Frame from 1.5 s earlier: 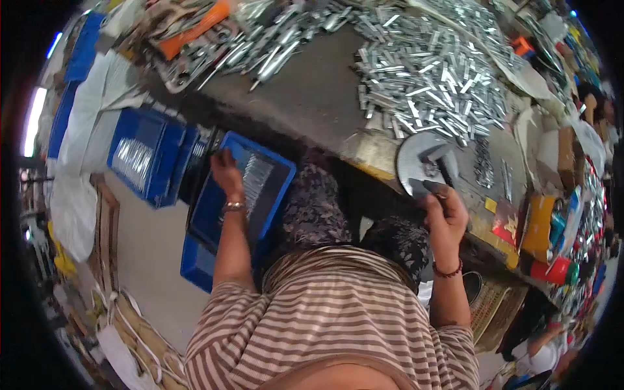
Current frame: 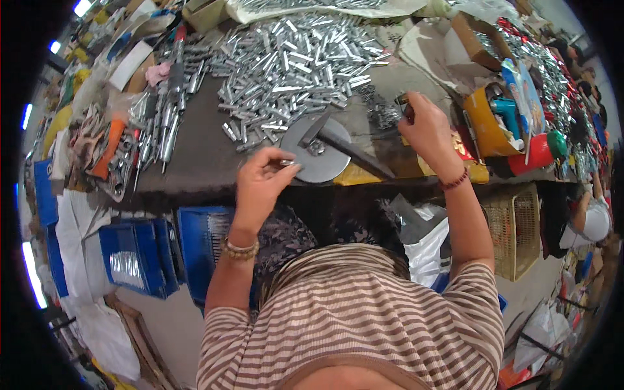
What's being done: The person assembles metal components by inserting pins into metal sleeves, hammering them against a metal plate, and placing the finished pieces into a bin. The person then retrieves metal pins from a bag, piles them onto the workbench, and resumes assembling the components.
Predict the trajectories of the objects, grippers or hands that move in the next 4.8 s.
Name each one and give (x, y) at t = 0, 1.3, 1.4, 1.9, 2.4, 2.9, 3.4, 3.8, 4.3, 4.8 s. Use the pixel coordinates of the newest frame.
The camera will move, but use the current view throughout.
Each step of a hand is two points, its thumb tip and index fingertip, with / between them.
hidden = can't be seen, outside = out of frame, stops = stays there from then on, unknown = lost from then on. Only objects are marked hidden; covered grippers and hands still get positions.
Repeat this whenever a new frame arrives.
dark-handled hammer: (341, 146) (341, 146) (341, 146) (341, 146) (341, 146) (341, 146) (341, 146) (341, 146) (338, 136) (327, 138)
silver metal sleeve: (287, 163) (300, 165) (300, 166) (301, 168) (304, 167) (305, 167) (311, 156) (310, 160) (308, 166) (305, 166)
thin metal pin: hidden (317, 164) (317, 164) (328, 164) (331, 164) (322, 162) (325, 162) (327, 163) (330, 163) (323, 163)
left hand: (295, 167)/(291, 159) (293, 169)/(294, 160) (295, 170)/(295, 162) (293, 171)/(297, 163) (295, 171)/(298, 161) (300, 171)/(300, 162) (307, 165)/(305, 161) (308, 161)/(307, 158) (301, 169)/(302, 164) (297, 170)/(298, 160)
right hand: (409, 116)/(410, 103) (340, 171)/(335, 164) (340, 172)/(335, 164) (355, 152)/(354, 147) (380, 123)/(383, 122) (320, 168)/(321, 158) (331, 155)/(327, 144) (334, 151)/(329, 142) (349, 151)/(345, 136) (334, 179)/(334, 176)

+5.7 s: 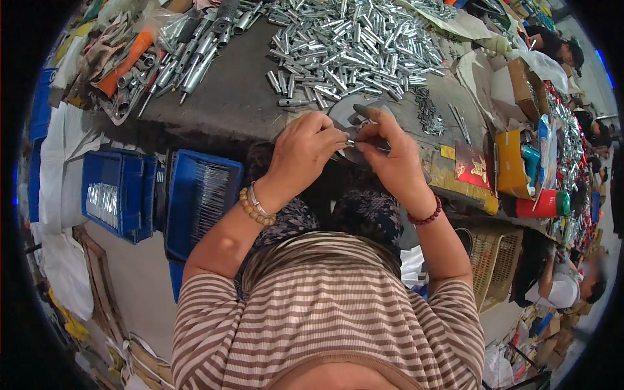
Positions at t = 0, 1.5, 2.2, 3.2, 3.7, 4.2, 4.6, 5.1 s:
dark-handled hammer: (366, 119) (395, 136) (377, 141) (420, 144) (412, 143) (386, 128) stops
silver metal sleeve: (347, 142) (344, 141) (340, 139) (343, 143) (342, 142) (341, 146) (335, 149) (213, 183)
thin metal pin: (369, 146) (375, 148) (362, 148) (372, 146) (373, 150) (357, 165) (343, 178) (231, 195)
left hand: (339, 146)/(341, 137) (334, 143)/(339, 134) (328, 141)/(338, 133) (332, 145)/(339, 135) (333, 145)/(339, 135) (335, 149)/(343, 136) (333, 163)/(321, 133) (214, 183)/(203, 180)
right hand: (360, 147)/(362, 114) (405, 157)/(407, 138) (399, 173)/(390, 155) (420, 175)/(422, 155) (414, 166)/(420, 141) (368, 180)/(381, 171) (347, 198)/(352, 182) (384, 158)/(383, 145)

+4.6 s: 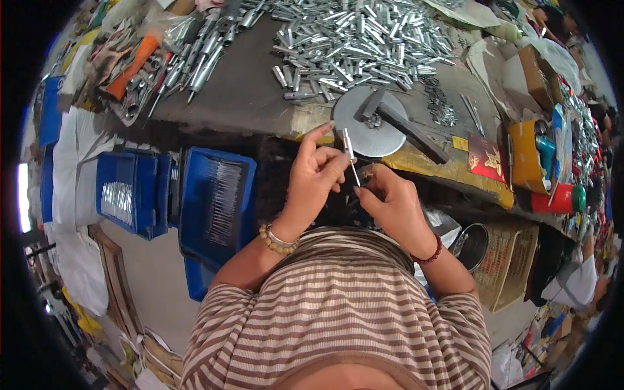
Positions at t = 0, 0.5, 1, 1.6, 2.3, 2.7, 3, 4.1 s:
silver metal sleeve: (347, 142) (227, 178) (223, 177) hidden hidden hidden hidden hidden
thin metal pin: (355, 173) (245, 189) hidden hidden hidden hidden hidden hidden
silver metal sleeve: hidden hidden hidden hidden (302, 91) (348, 134) (353, 132) (352, 137)
thin metal pin: hidden hidden hidden hidden (463, 104) (428, 117) (373, 138) (377, 145)
left hand: (344, 157)/(333, 127) (228, 178)/(218, 174) (224, 177)/(217, 179) (282, 87)/(272, 65) (285, 99)/(292, 74) (333, 135)/(350, 124) (343, 135)/(346, 126) (343, 140)/(349, 131)
right hand: (359, 192)/(364, 176) (397, 152)/(396, 138) (402, 148)/(400, 141) (392, 164)/(387, 160) (469, 119)/(471, 113) (420, 149)/(425, 136) (394, 152)/(396, 145) (406, 147)/(406, 143)

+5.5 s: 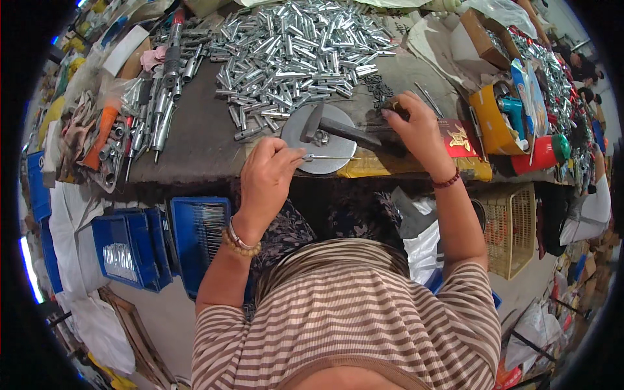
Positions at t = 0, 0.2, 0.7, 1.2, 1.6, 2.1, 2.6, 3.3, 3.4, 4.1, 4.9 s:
dark-handled hammer: (349, 133) (349, 133) (349, 133) (349, 133) (349, 133) (331, 125) (340, 149) (330, 157) (338, 139) (349, 132) (349, 132)
silver metal sleeve: (306, 157) (307, 157) (309, 155) (317, 148) (315, 147) (313, 145) (310, 155) (303, 157) (307, 156) (306, 157) (210, 207)
thin metal pin: (336, 158) (336, 159) (327, 154) (328, 152) (328, 150) (329, 148) (337, 158) (333, 154) (332, 154) (329, 180) (236, 221)
left hand: (297, 161)/(300, 151) (296, 162)/(300, 151) (300, 160)/(300, 151) (308, 155)/(306, 152) (312, 151)/(308, 148) (312, 149)/(307, 145) (302, 160)/(302, 154) (298, 159)/(299, 150) (298, 160)/(299, 151) (297, 166)/(297, 150) (218, 213)/(203, 208)
right hand: (387, 114)/(392, 108) (377, 115)/(380, 118) (322, 155)/(326, 146) (327, 148)/(328, 138) (331, 138)/(331, 130) (359, 118)/(359, 104) (369, 161)/(361, 142) (360, 175)/(347, 162) (358, 165)/(348, 147) (345, 193)/(351, 182) (354, 160)/(353, 141)

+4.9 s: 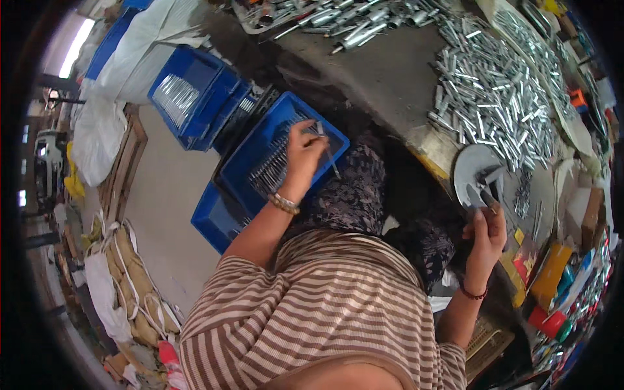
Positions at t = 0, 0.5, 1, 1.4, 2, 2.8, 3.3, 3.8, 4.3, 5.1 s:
silver metal sleeve: (321, 131) (284, 138) hidden hidden hidden hidden hidden hidden hidden hidden
silver metal sleeve: hidden hidden hidden hidden (442, 123) (446, 121) (463, 175) (464, 181) stops
thin metal pin: hidden hidden hidden hidden hidden (541, 210) (501, 196) (470, 192) stops
left hand: (325, 142)/(313, 125) (288, 143)/(279, 136) (285, 109)/(289, 119) (311, 98)/(311, 106) (298, 98)/(292, 100) (431, 119)/(435, 111) (450, 168)/(459, 159) (448, 176)/(454, 169) stops
right hand: (477, 213)/(484, 198) (482, 213)/(487, 201) (385, 210)/(379, 189) (267, 233)/(274, 183) (253, 215)/(269, 162) (532, 220)/(538, 213) (501, 202)/(505, 198) (476, 207)/(483, 205) (477, 210)/(484, 207) (474, 203)/(479, 199)

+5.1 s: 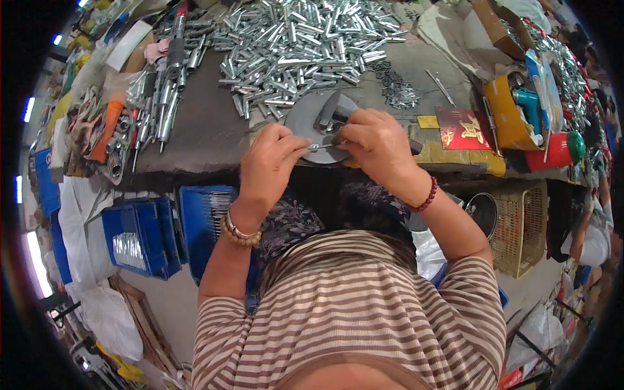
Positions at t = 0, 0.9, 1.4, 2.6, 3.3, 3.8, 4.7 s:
dark-handled hammer: (341, 114) (341, 114) (341, 114) (342, 142) (355, 120) stops
silver metal sleeve: (311, 147) (311, 149) (311, 148) (307, 146) (308, 151) (288, 158) (217, 215)
thin metal pin: (329, 146) (344, 146) (333, 144) (327, 147) (331, 173) (313, 190) hidden
left hand: (300, 151)/(303, 142) (303, 152)/(306, 142) (305, 152)/(306, 143) (305, 152)/(305, 143) (300, 157)/(298, 139) (297, 173)/(277, 150) (221, 214)/(212, 217)
right hand: (347, 146)/(346, 140) (390, 103)/(396, 97) (330, 148)/(334, 140) (370, 164)/(354, 153) (344, 188)/(350, 174) (328, 198)/(330, 185) (365, 143)/(365, 132)

